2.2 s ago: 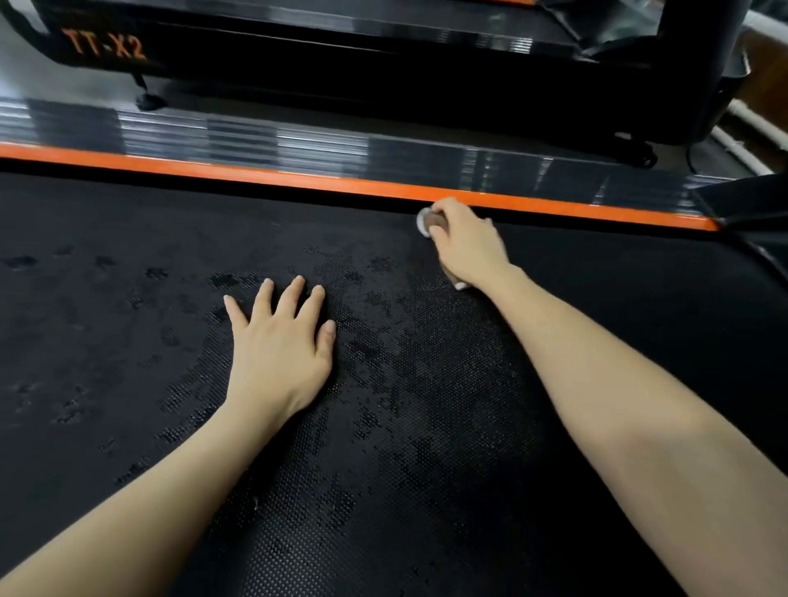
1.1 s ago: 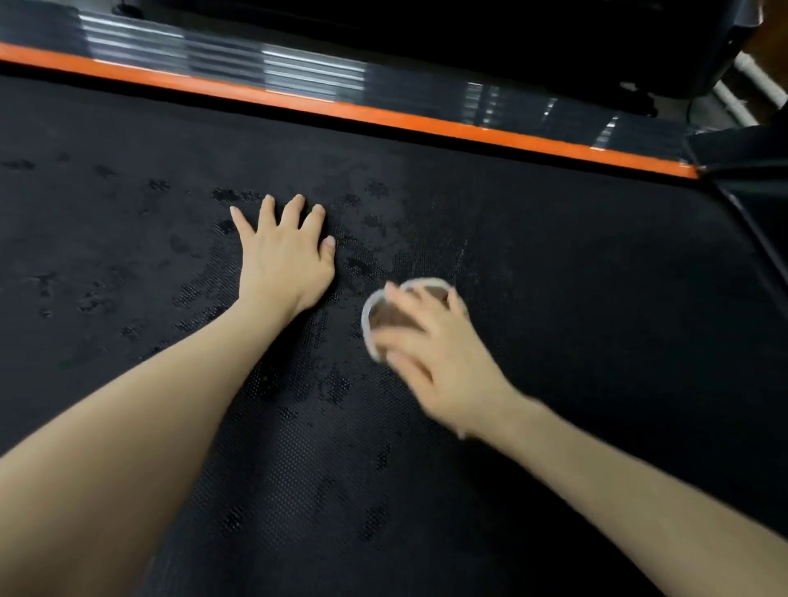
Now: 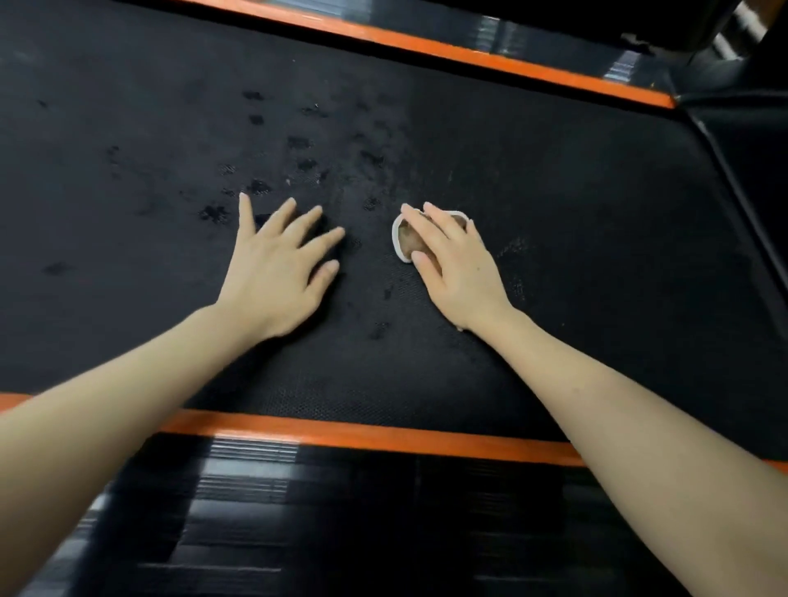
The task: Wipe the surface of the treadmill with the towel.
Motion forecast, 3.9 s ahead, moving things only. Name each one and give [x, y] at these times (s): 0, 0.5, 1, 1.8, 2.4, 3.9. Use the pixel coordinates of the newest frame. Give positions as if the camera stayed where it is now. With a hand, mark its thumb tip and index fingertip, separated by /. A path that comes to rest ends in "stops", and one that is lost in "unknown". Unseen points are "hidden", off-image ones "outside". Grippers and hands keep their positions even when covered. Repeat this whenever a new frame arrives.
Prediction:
brown towel with white trim: [426, 240] [430, 303] [407, 339] [400, 346] [421, 259] [323, 228]
left hand: [337, 261]/[335, 235] [328, 270]/[332, 240] [325, 271]/[333, 242] [325, 269]/[336, 240] [325, 272]/[338, 236] [269, 128]/[265, 97]
right hand: [419, 249]/[407, 206] [426, 324]/[409, 280] [410, 366]/[386, 309] [388, 376]/[364, 365] [402, 268]/[390, 267] [308, 226]/[301, 180]

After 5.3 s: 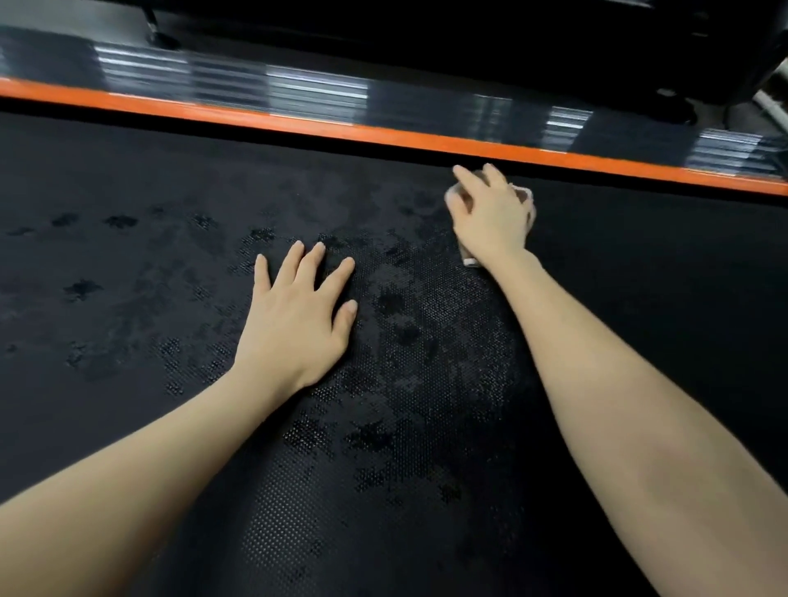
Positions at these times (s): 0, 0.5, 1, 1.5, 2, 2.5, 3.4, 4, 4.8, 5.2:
brown towel with white trim: [483, 217] [524, 204] [415, 211] [422, 294] [417, 402] [496, 376] [433, 353] [432, 437] [459, 437] [448, 452]
left hand: [353, 297]/[345, 258] [353, 298]/[344, 261] [352, 299]/[344, 261] [350, 300]/[343, 257] [350, 299]/[342, 257] [347, 295]/[343, 254] [342, 315]/[330, 273] [283, 458]/[277, 390] [280, 465]/[277, 385] [284, 451]/[276, 383]
right hand: [452, 191]/[454, 169] [511, 174]/[520, 171] [405, 203]/[394, 189] [419, 295]/[402, 274] [413, 433]/[390, 396] [477, 344]/[465, 301] [425, 366]/[406, 343] [406, 467]/[405, 415] [420, 443]/[428, 415] [408, 466]/[403, 425]

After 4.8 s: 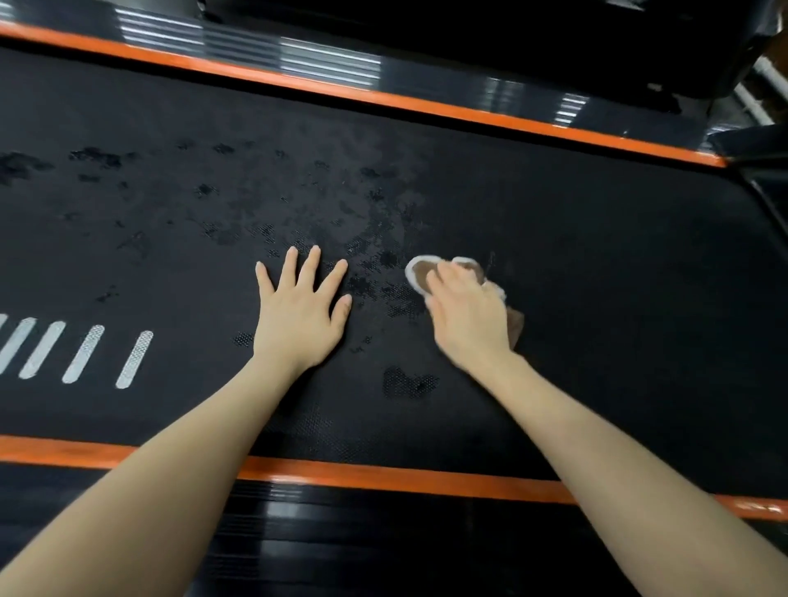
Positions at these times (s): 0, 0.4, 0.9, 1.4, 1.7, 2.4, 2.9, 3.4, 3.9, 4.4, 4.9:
brown towel with white trim: [456, 293] [448, 304] [416, 368] [412, 352] [492, 387] [422, 383] [433, 400] [414, 356] [418, 356] [409, 324] [408, 248]
left hand: [348, 293]/[339, 260] [347, 292]/[339, 257] [346, 291]/[338, 258] [346, 291]/[339, 257] [345, 291]/[338, 260] [344, 293]/[339, 256] [343, 290]/[339, 258] [345, 293]/[340, 259] [346, 293]/[339, 262] [344, 285]/[341, 253] [325, 227]/[320, 196]
right hand: [432, 291]/[436, 284] [424, 305]/[419, 294] [394, 387]/[367, 373] [371, 344]/[387, 317] [476, 391]/[463, 371] [405, 388]/[395, 375] [426, 434]/[412, 389] [417, 377]/[442, 333] [390, 379]/[394, 336] [400, 322]/[392, 309] [384, 258]/[389, 236]

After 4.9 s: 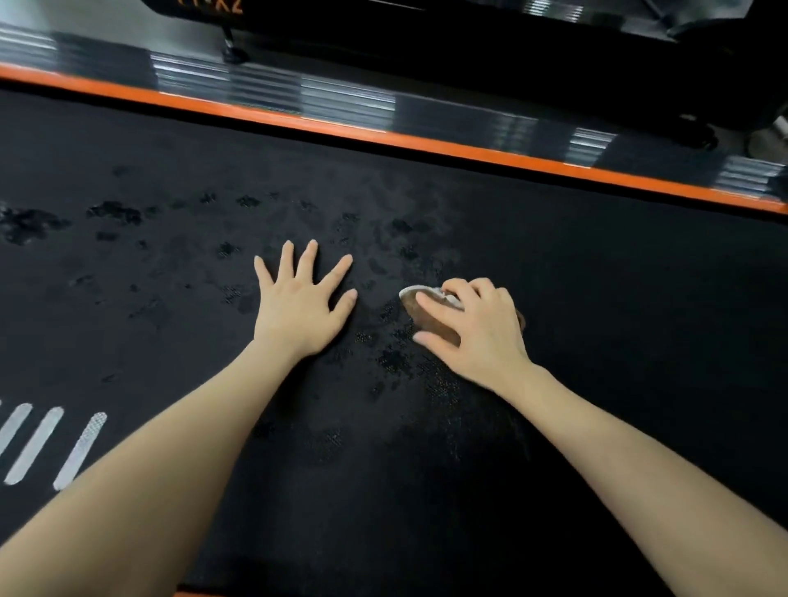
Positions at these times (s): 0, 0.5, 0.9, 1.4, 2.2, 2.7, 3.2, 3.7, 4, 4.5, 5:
brown towel with white trim: [446, 315] [426, 240] [442, 217] [409, 228] [382, 203] [390, 177] [405, 197] [426, 291] [397, 345] [477, 338] [481, 344]
left hand: [354, 290]/[348, 252] [353, 287]/[347, 250] [354, 287]/[348, 253] [349, 258]/[335, 226] [339, 245]/[327, 215] [338, 245]/[327, 216] [338, 244]/[328, 215] [336, 245]/[327, 214] [335, 245]/[325, 214] [333, 246]/[321, 215] [329, 398]/[326, 354]
right hand: [419, 327]/[424, 299] [400, 239]/[403, 229] [415, 212]/[417, 204] [388, 231]/[390, 222] [349, 198]/[352, 192] [359, 165]/[364, 166] [379, 191]/[381, 187] [409, 298]/[401, 284] [373, 359]/[366, 339] [465, 341]/[455, 326] [462, 343]/[456, 327]

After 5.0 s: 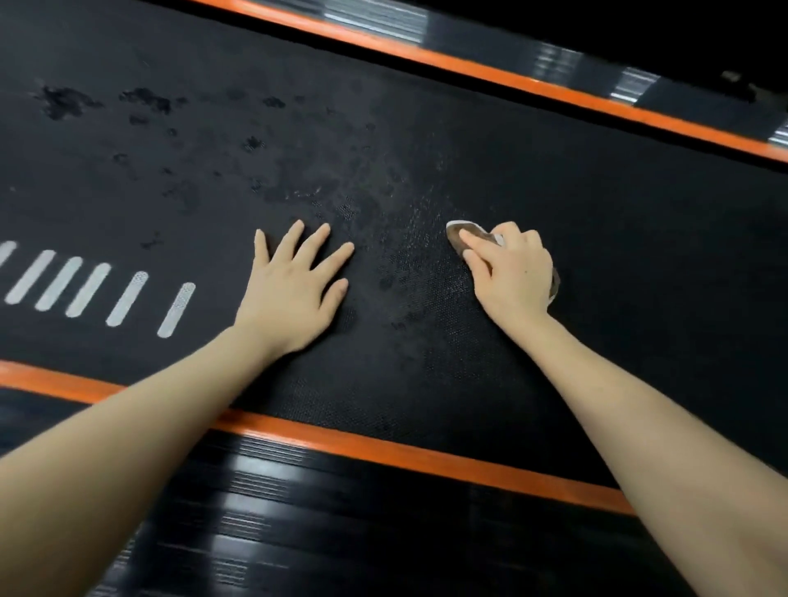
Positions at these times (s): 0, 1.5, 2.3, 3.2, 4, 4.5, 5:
brown towel with white trim: [488, 252] [391, 274] [399, 399] [378, 242] [347, 217] [342, 179] [330, 153]
left hand: [345, 281]/[343, 250] [324, 274]/[347, 240] [307, 265]/[336, 225] [282, 244]/[299, 207] [283, 170]/[288, 140] [282, 159]/[293, 133] [285, 165]/[290, 148]
right hand: [471, 248]/[466, 238] [368, 279]/[355, 262] [399, 412]/[373, 390] [360, 235]/[351, 221] [335, 216]/[331, 207] [328, 183]/[324, 176] [316, 157]/[313, 153]

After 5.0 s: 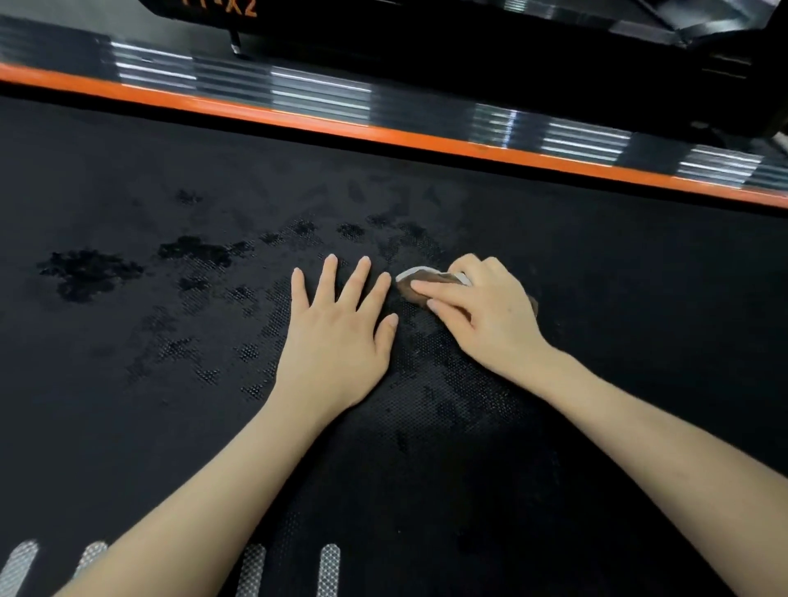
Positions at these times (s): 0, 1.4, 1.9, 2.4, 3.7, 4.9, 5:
brown towel with white trim: [443, 289] [443, 184] [436, 265] [451, 246] [502, 579] outside outside
left hand: [392, 314]/[377, 280] [391, 316]/[378, 283] [392, 316]/[377, 285] [394, 312]/[370, 273] [354, 386]/[350, 330] [354, 385]/[356, 332] [354, 387]/[358, 334]
right hand: [430, 298]/[414, 288] [416, 161]/[411, 154] [427, 279]/[406, 266] [424, 245]/[412, 230] outside/[449, 594] outside outside

